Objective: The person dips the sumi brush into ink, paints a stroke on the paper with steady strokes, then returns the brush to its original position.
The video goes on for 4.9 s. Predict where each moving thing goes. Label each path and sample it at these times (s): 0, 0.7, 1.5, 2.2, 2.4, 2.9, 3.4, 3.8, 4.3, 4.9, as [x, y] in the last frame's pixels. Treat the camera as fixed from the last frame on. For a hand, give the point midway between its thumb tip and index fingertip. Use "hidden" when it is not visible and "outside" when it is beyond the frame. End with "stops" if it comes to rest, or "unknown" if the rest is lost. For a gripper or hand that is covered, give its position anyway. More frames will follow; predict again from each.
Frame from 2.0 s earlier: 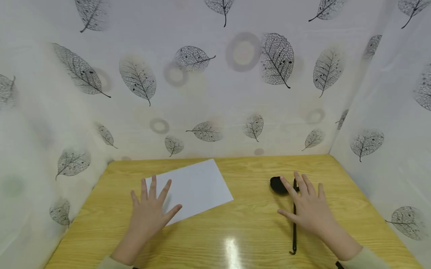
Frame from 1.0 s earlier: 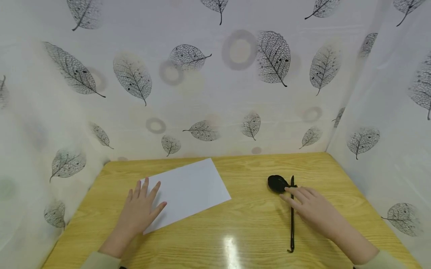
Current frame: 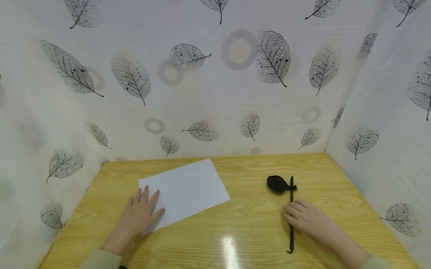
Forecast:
white sheet of paper: [184, 192] [187, 193] [199, 195] [211, 200] [214, 201] [219, 202] [222, 202] stops
dark sumi brush: [292, 213] [290, 213] [289, 212] [292, 208] [293, 206] [294, 202] [296, 194] [294, 185] [303, 178] [310, 173]
left hand: [161, 201] [164, 205] [174, 205] [185, 207] [187, 208] [192, 209] [195, 209] unknown
right hand: [288, 216] [289, 216] [288, 218] [291, 213] [293, 211] [295, 205] [298, 192] [296, 182] [301, 176] [307, 172]

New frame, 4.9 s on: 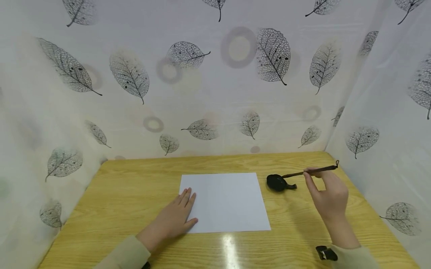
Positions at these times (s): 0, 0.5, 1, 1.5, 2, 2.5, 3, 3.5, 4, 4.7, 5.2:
dark sumi brush: [310, 172] [311, 170] [311, 170] [313, 171] [312, 171] [318, 170] [324, 173] [321, 171] [327, 169] stops
right hand: [306, 171] [307, 171] [306, 172] [309, 172] [308, 172] [317, 170] [325, 172] [322, 170] [327, 168] stops

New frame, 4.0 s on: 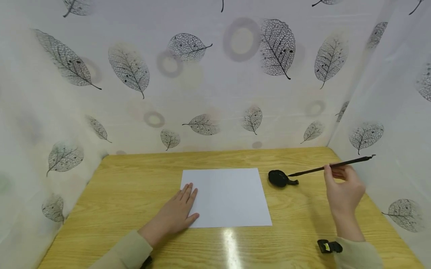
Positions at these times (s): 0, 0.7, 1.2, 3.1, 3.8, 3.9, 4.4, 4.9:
dark sumi brush: [330, 166] [329, 166] [331, 167] [276, 159] [251, 165] [249, 165] [238, 169] [231, 170]
right hand: [330, 165] [330, 165] [331, 165] [275, 158] [251, 164] [249, 164] [238, 169] [230, 170]

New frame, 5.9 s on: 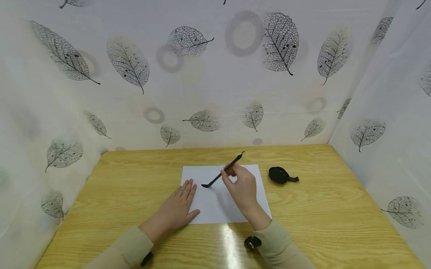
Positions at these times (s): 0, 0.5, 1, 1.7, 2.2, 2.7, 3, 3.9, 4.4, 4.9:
dark sumi brush: [224, 171] [223, 171] [226, 170] [236, 169] [248, 167] [258, 168] [262, 168] [267, 171] stops
right hand: [223, 170] [222, 170] [225, 170] [235, 168] [247, 166] [257, 167] [260, 168] [266, 170] stops

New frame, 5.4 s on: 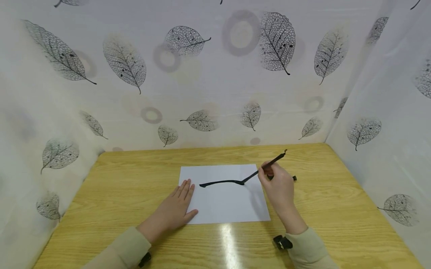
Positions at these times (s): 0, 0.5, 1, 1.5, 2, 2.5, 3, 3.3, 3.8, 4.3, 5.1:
dark sumi brush: [263, 169] [265, 164] [273, 161] [279, 163] [279, 174] [281, 183] [283, 188] [286, 189] [288, 191] [291, 200] [288, 200]
right hand: [261, 168] [264, 164] [270, 160] [277, 162] [277, 170] [280, 179] [285, 186] [287, 187] [288, 192] [289, 203] [286, 207]

